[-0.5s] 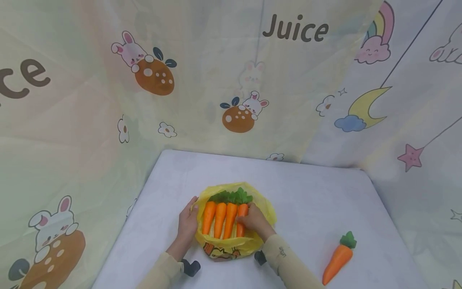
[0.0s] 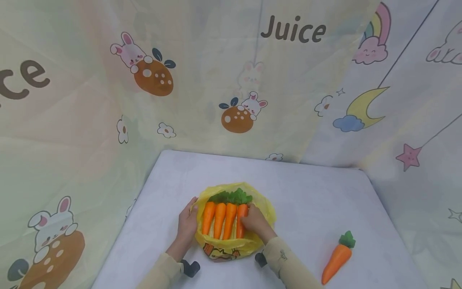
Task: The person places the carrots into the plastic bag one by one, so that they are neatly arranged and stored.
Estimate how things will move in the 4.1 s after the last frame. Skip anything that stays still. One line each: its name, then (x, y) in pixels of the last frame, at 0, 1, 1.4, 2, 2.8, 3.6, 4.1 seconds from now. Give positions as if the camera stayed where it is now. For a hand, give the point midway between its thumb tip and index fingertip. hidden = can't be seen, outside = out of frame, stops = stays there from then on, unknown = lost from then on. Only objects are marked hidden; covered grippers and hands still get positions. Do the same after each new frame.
orange toy carrot with green leaves: (339, 258) (339, 258) (339, 258) (339, 258) (339, 258) (341, 262) (345, 266)
right hand: (247, 213) (247, 210) (259, 201) (309, 204) (351, 237) (345, 261) (346, 263)

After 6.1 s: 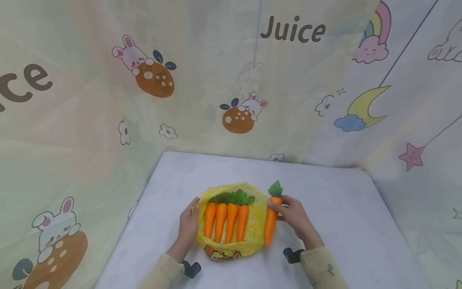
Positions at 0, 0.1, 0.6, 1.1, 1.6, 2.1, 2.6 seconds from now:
orange toy carrot with green leaves: (272, 214) (270, 212) (257, 209) (255, 213) (250, 216) stops
right hand: (272, 202) (270, 199) (259, 197) (255, 203) (250, 209) (253, 209) (254, 209)

